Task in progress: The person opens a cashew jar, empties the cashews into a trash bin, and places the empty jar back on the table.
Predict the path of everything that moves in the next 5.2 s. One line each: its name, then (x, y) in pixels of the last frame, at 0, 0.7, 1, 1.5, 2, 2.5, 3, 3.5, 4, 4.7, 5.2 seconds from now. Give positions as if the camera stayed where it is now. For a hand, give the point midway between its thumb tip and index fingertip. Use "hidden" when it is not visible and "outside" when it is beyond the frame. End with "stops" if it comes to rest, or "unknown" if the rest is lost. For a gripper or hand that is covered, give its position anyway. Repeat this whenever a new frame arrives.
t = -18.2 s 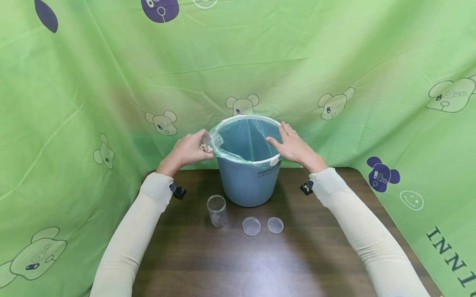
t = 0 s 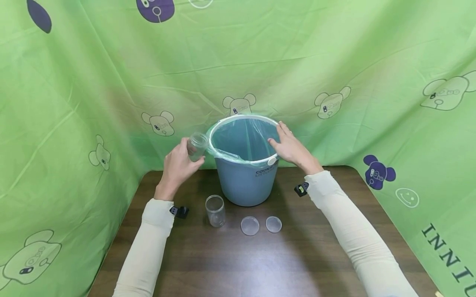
small clear plastic jar: (196, 145) (195, 151) (193, 154) (193, 160) (191, 165) (190, 171) (188, 175) (187, 179) (187, 183) (187, 188) (188, 192)
left hand: (210, 149) (210, 153) (208, 157) (208, 162) (207, 166) (207, 171) (205, 174) (205, 179) (204, 182) (204, 187) (205, 191)

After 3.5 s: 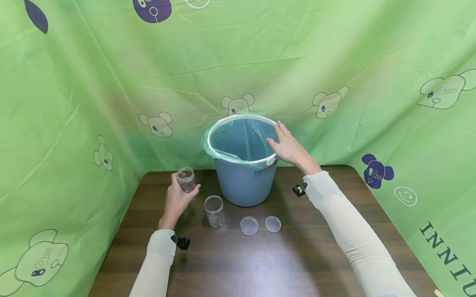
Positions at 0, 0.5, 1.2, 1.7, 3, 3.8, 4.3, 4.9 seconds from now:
small clear plastic jar: (186, 180) (186, 184) (185, 189) (186, 193) (187, 203) (188, 206) stops
left hand: (203, 179) (203, 183) (203, 188) (204, 192) (205, 202) (206, 205) (206, 206) (204, 198)

